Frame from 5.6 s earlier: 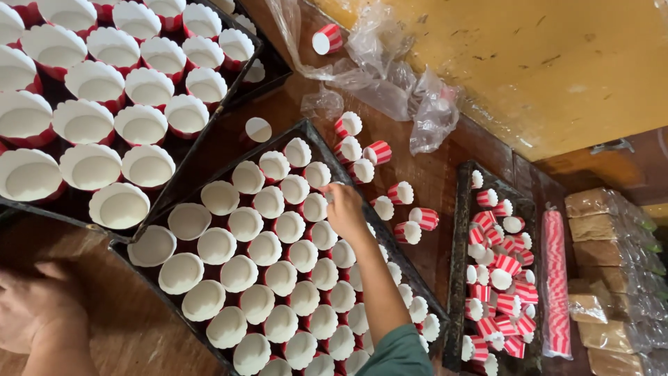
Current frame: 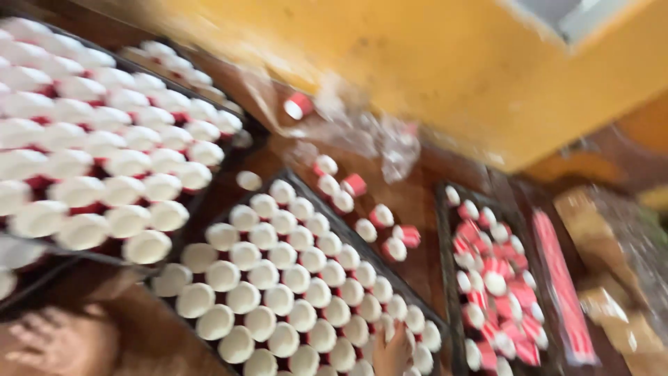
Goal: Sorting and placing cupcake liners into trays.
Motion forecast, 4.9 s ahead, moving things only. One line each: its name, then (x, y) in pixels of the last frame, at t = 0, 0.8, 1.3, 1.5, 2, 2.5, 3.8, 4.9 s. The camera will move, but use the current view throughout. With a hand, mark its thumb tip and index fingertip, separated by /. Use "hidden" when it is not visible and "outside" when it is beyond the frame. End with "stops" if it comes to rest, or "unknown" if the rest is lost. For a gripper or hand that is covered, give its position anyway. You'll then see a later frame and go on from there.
black tray of cupcake liners: (83, 141) (3, 124) (99, 192) (127, 212) (57, 226) (13, 236) (31, 278) (12, 288)
pair of red striped cupcake liners: hidden hidden hidden hidden hidden hidden (121, 372) outside
left hand: (110, 338)/(70, 338) (63, 298)/(55, 279) (73, 229)/(79, 221) (75, 229)/(82, 221) (3, 319)/(10, 313) outside outside outside
right hand: (379, 327)/(396, 317) (179, 225)/(199, 218) unknown

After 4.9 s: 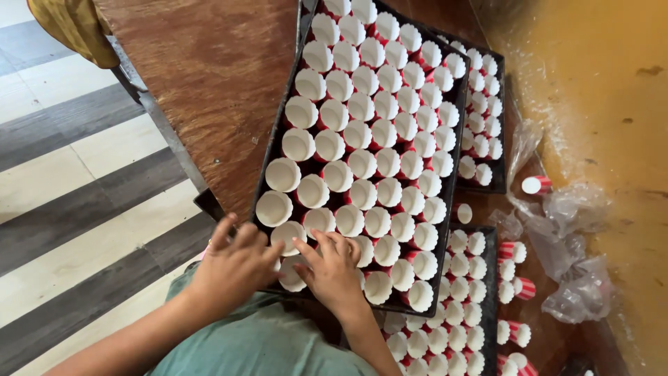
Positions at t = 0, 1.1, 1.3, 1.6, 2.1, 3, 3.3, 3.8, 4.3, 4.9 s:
pair of red striped cupcake liners: (332, 247) (383, 244) (389, 243) (390, 247) (392, 261) (396, 266) (397, 267) (392, 266) stops
red striped cupcake liner: (288, 238) (273, 224) (273, 234) (264, 231) (250, 225) (267, 224) stops
red striped cupcake liner: (311, 191) (311, 191) (311, 191) (309, 200) (290, 234) (300, 232) stops
red striped cupcake liner: (273, 208) (273, 208) (273, 208) (273, 208) (273, 208) (287, 181) (286, 178) (283, 182) (280, 186) hidden
red striped cupcake liner: (283, 174) (283, 174) (283, 174) (283, 174) (283, 174) (302, 147) (307, 151) (307, 197) stops
left hand: (279, 278)/(278, 244) (279, 261)/(258, 237) (280, 263)/(259, 242) (302, 233)/(298, 222) (281, 245)/(288, 234) (287, 164)/(294, 161) (287, 161)/(287, 163) (289, 185)/(285, 183) (294, 175)/(304, 172) (293, 196)/(292, 198)
right hand: (295, 265)/(298, 240) (408, 264)/(391, 252) (417, 260)/(396, 246) (419, 265)/(400, 248) (421, 280)/(400, 266) (423, 285)/(402, 271) (424, 288)/(406, 274) (419, 284)/(400, 271) stops

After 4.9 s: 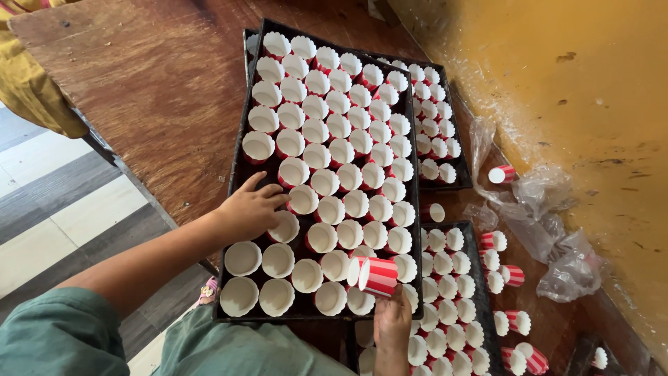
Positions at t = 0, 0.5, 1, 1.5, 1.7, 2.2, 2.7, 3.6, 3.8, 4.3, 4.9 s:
pair of red striped cupcake liners: (374, 276) (374, 276) (378, 279) (399, 284) (405, 299) (383, 323) (381, 306) (376, 262) (376, 265) (374, 260) (367, 267)
red striped cupcake liner: (258, 146) (258, 146) (263, 145) (250, 148) (255, 146) hidden hidden hidden hidden (273, 172) (274, 177)
red striped cupcake liner: (293, 172) (293, 172) (298, 170) (290, 174) (292, 171) (303, 159) (303, 159) (304, 178) stops
red striped cupcake liner: (263, 119) (263, 119) (263, 119) (263, 119) (263, 119) (263, 119) (263, 119) (263, 119) (263, 119) (263, 119) (273, 154)
red striped cupcake liner: (290, 143) (290, 143) (290, 143) (290, 143) (290, 143) (290, 143) (290, 143) (290, 143) (290, 143) (290, 143) (298, 166)
left hand: (267, 225)/(268, 228) (263, 227)/(262, 231) (278, 179)/(294, 172) (279, 185)/(293, 180) (273, 181)/(289, 174) (250, 183)/(270, 170) (272, 161)/(287, 151) (275, 188)/(272, 188) (270, 190)/(266, 191) (276, 165)/(271, 168) (281, 154)/(281, 153)
right hand: (403, 289)/(381, 279) (402, 287)/(382, 278) (405, 292)/(386, 282) (404, 312)/(398, 297) (390, 328)/(400, 306) (351, 351)/(370, 335) unknown

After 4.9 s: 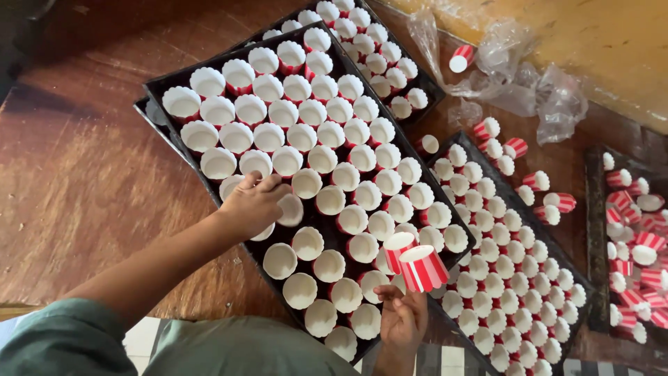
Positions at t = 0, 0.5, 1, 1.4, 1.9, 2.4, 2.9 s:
left hand: (267, 217)/(265, 214) (270, 226)/(271, 222) (257, 237)/(260, 235) (267, 227)/(267, 225) (278, 212)/(292, 209) (251, 185)/(258, 189) (253, 189)/(271, 188)

